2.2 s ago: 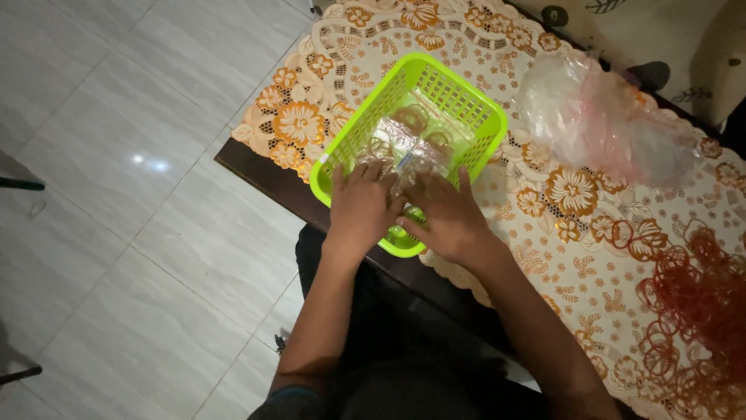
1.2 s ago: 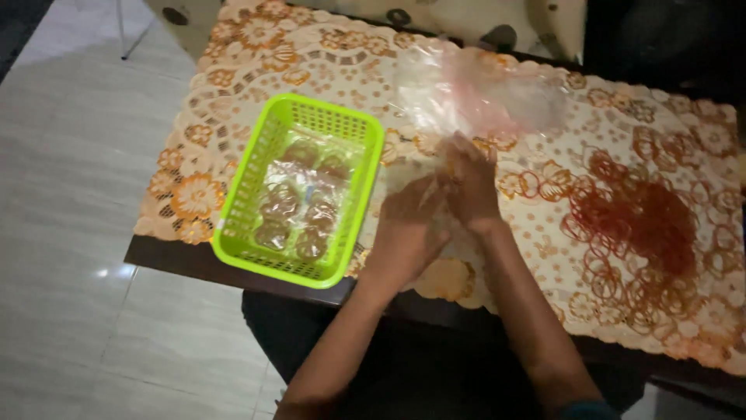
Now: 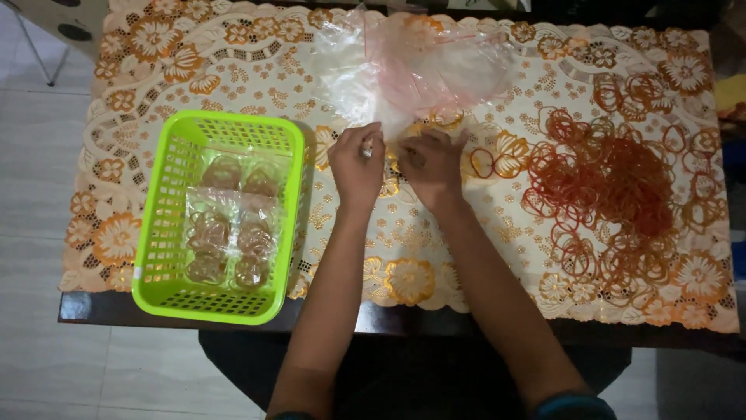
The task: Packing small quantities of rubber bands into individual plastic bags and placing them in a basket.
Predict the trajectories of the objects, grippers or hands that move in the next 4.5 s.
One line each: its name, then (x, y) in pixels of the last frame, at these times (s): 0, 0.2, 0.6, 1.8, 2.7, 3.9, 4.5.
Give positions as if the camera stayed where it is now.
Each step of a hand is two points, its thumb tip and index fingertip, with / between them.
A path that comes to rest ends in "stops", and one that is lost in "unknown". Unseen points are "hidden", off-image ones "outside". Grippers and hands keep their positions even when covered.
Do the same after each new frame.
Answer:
small clear zip bag: (392, 126) (387, 130) (385, 136) (405, 150) (450, 165) (455, 164) (455, 162)
left hand: (378, 136)/(380, 126) (364, 139)/(368, 127) (359, 141)/(373, 132) (385, 144)/(392, 137) (439, 176)/(431, 148) (446, 178)/(448, 173) (449, 181)/(447, 180)
right hand: (402, 153)/(401, 145) (403, 155)/(405, 136) (395, 160)/(400, 132) (423, 168)/(421, 151) (465, 184)/(465, 170) (444, 189)/(450, 182) (442, 192)/(445, 180)

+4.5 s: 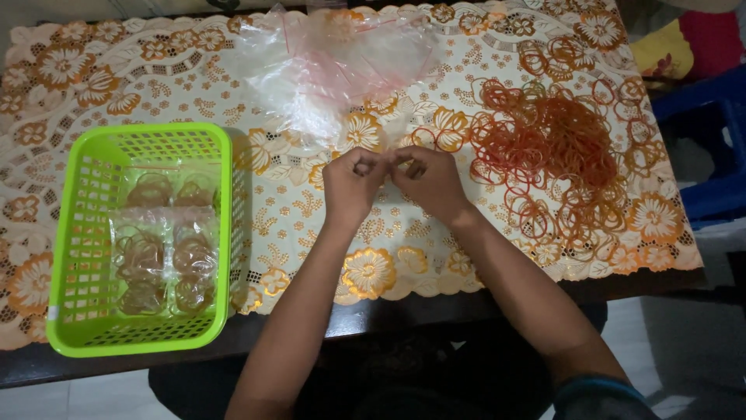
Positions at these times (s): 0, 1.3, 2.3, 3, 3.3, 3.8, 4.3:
left hand: (390, 159)/(388, 158) (380, 156)/(375, 143) (381, 170)/(384, 167) stops
right hand: (386, 172)/(389, 161) (397, 162)/(393, 156) (406, 162)/(399, 158) (412, 162)/(403, 154) (405, 162)/(398, 152) (404, 162)/(409, 155) (399, 174)/(412, 168)

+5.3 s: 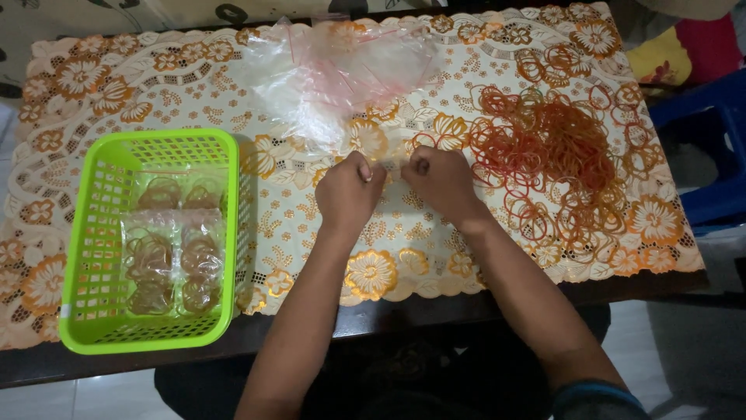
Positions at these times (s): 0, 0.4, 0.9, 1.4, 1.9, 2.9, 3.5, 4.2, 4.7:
small clear zip bag: (392, 154) (392, 154) (393, 153) (392, 151) (398, 137) (397, 160) (393, 163) (497, 196) (507, 190)
left hand: (378, 170)/(364, 182) (378, 175)/(368, 184) (383, 173)/(376, 181) (379, 173)/(373, 182) (406, 173)/(382, 149) (405, 169)/(402, 139) (402, 169)/(401, 136) (514, 212)/(518, 185) (503, 175)/(521, 180)
right hand: (402, 172)/(412, 174) (400, 171)/(409, 176) (400, 172)/(406, 178) (405, 170)/(410, 175) (427, 150)/(423, 154) (412, 164)/(411, 174) (403, 174)/(404, 165) (583, 125)/(576, 122) (591, 166)/(589, 169)

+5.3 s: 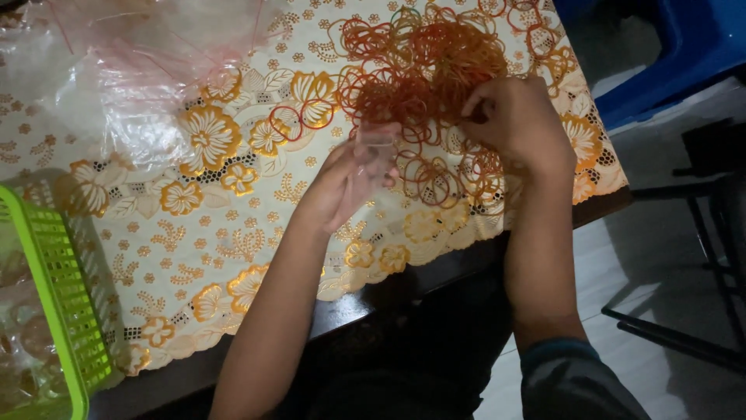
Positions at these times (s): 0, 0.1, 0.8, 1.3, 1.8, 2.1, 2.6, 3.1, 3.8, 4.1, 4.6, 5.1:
small clear zip bag: (372, 163) (372, 163) (370, 163) (369, 165) (368, 166) (361, 175) (279, 153) (294, 152) (285, 153) (286, 166) (290, 183) (311, 168)
small bunch of orange rubber bands: hidden hidden (476, 94) (465, 128) (466, 116) (448, 108) (323, 117) (334, 115) (341, 138) (337, 171) (365, 157) (339, 118)
left hand: (370, 148)/(393, 138) (366, 148)/(393, 132) (367, 148)/(395, 135) (368, 144)/(385, 152) (363, 139)/(393, 145) (355, 142)/(387, 146) (241, 123)/(296, 98) (267, 119)/(326, 105) (249, 117)/(312, 107) (256, 119)/(315, 118) (278, 145)/(340, 154) (298, 133)/(343, 151)
right hand: (461, 127)/(466, 121) (464, 130)/(466, 120) (476, 86)/(480, 82) (472, 132)/(469, 121) (467, 121)/(466, 107) (454, 103)/(452, 94) (349, 132)/(338, 111) (350, 109)/(345, 93) (351, 127)/(335, 131) (344, 165)/(341, 173) (382, 163)/(383, 172) (349, 108)/(356, 109)

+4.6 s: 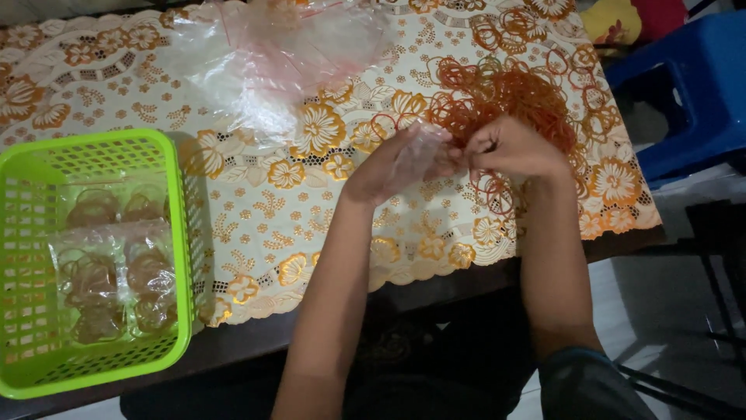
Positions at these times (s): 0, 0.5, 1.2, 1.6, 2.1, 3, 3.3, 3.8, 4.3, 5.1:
small clear zip bag: (416, 156) (420, 153) (422, 170) (421, 171) (429, 153) (456, 157) stops
small bunch of orange rubber bands: (455, 156) (447, 118) (436, 170) (430, 176) (426, 166) (451, 170) stops
small bunch of orange rubber bands: hidden hidden hidden hidden hidden hidden hidden (540, 94) (538, 102) (533, 112)
left hand: (423, 121)/(459, 140) (420, 122)/(450, 144) (445, 145)/(458, 165) (448, 144)/(449, 174) (425, 118)/(459, 128) (447, 124)/(478, 140) (443, 123)/(474, 142) (442, 122)/(470, 136) (439, 121)/(478, 138) (442, 124)/(475, 143)
right hand: (469, 163)/(468, 171) (459, 110)/(462, 114) (442, 167)/(441, 185) (457, 169)/(446, 169) (494, 114)/(482, 95) (593, 67)/(590, 67) (552, 89)/(549, 88) (544, 94)/(538, 83) (542, 99)/(538, 92) (532, 106)/(538, 102)

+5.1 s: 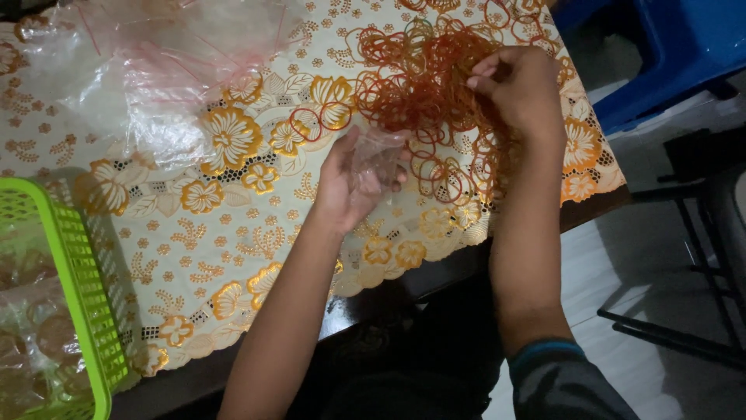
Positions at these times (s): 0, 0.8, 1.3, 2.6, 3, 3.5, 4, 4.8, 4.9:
small clear zip bag: (377, 162) (328, 146) (325, 149) (343, 175) (346, 181) (348, 181) (342, 177) (369, 167) (373, 167)
small bunch of orange rubber bands: (372, 177) (328, 162) (323, 164) hidden hidden hidden hidden (366, 183) (368, 184)
small bunch of orange rubber bands: (471, 89) (386, 114) (377, 110) (364, 158) (365, 170) (366, 172) (347, 183) (369, 178) (372, 179)
left hand: (355, 128)/(398, 143) (282, 108)/(345, 96) (290, 112)/(351, 106) (354, 141)/(388, 147) (371, 168)/(387, 172) (368, 159)/(376, 189) (358, 146)/(384, 170) (349, 127)/(403, 145) (353, 127)/(397, 150)
right hand: (469, 81)/(474, 76) (392, 109)/(392, 88) (392, 101)/(386, 71) (367, 143)/(360, 150) (375, 152)/(401, 190) (393, 162)/(384, 175) (366, 171)/(354, 178) (485, 88)/(473, 90) (463, 93)/(464, 97)

